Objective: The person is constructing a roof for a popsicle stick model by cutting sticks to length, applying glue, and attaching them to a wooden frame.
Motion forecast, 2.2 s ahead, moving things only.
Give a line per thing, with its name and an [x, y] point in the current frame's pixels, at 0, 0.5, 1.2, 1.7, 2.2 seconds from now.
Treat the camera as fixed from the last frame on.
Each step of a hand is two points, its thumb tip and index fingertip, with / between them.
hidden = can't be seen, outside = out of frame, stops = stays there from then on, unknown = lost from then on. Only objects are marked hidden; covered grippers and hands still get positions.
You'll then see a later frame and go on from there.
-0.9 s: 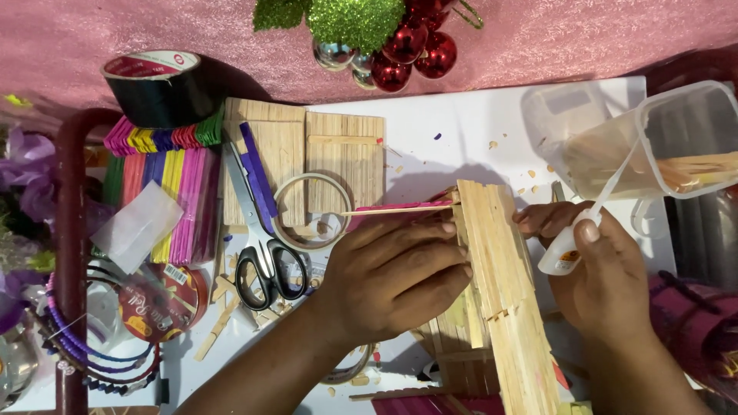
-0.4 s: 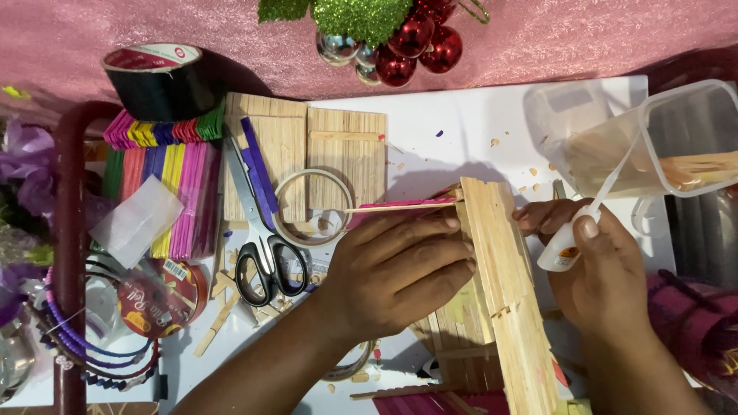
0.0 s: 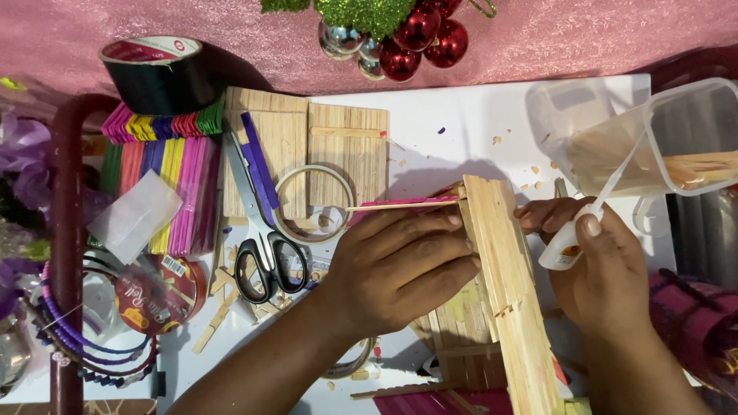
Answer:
small white glue bottle: [571, 240] [565, 236] [552, 230] [557, 220] [614, 241]
popsicle stick house model with pink walls: [484, 302] [481, 302] [471, 303] [465, 307] [465, 307]
plain wooden popsicle stick: [482, 277] [480, 274] [471, 295] [436, 316] [279, 187]
left hand: [475, 256]/[473, 267] [472, 253]/[472, 264] [463, 264]/[446, 286] [407, 307]/[415, 296] [285, 252]/[313, 224]
right hand: [585, 221]/[550, 229] [576, 218]/[545, 224] [560, 207]/[532, 215] [554, 209]/[538, 218] [623, 233]/[613, 234]

